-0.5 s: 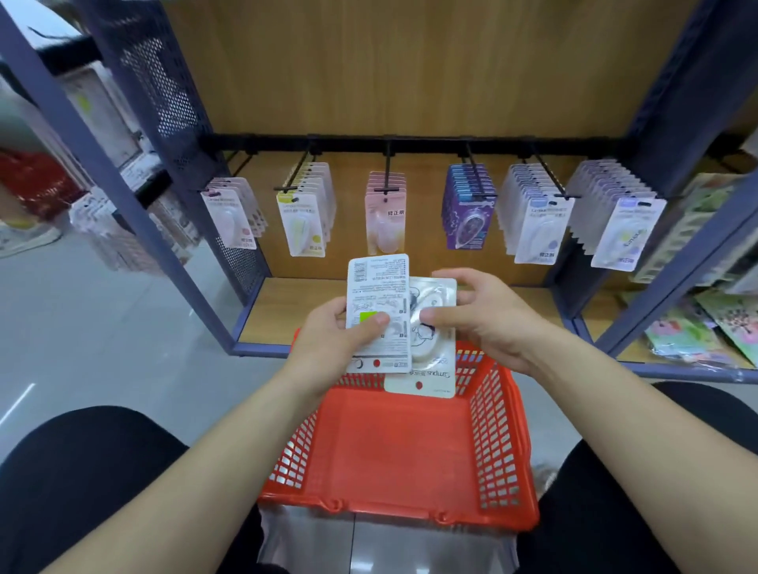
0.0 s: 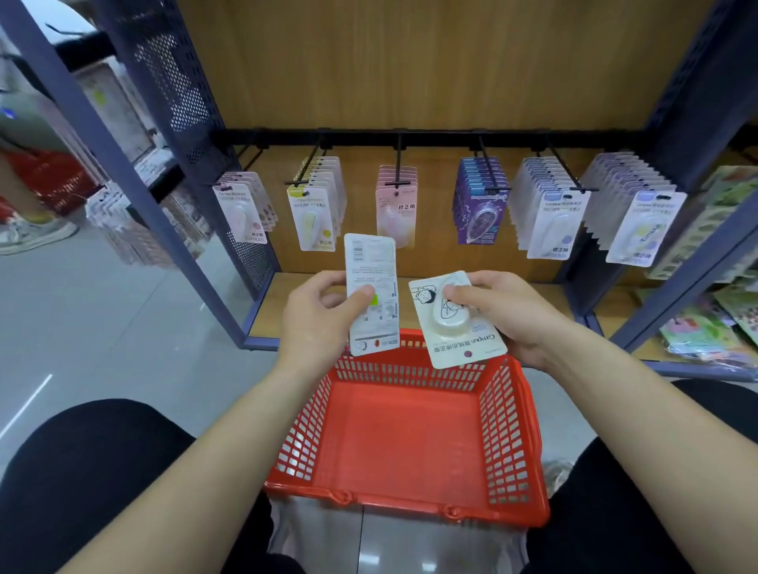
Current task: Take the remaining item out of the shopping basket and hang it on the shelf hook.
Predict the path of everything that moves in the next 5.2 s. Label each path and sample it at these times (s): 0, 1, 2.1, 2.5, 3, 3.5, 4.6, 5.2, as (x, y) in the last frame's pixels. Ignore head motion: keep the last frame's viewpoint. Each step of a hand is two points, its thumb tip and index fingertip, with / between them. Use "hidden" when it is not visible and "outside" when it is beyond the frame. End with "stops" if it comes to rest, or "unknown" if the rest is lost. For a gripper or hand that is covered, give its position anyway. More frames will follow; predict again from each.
purple correction tape pack: (372, 293) (416, 314) (394, 300) (416, 251) (397, 108) outside outside hidden
white correction tape pack: (455, 320) (435, 346) (382, 340) (378, 276) (326, 150) outside outside outside
left hand: (370, 288)/(368, 280) (407, 311)/(407, 286) (399, 282)/(363, 253) (391, 280)/(372, 237) (337, 144)/(323, 125) outside outside outside
right hand: (444, 290)/(438, 291) (419, 285)/(423, 283) (398, 328)/(412, 304) (409, 272)/(423, 266) (400, 135)/(407, 136) outside outside outside

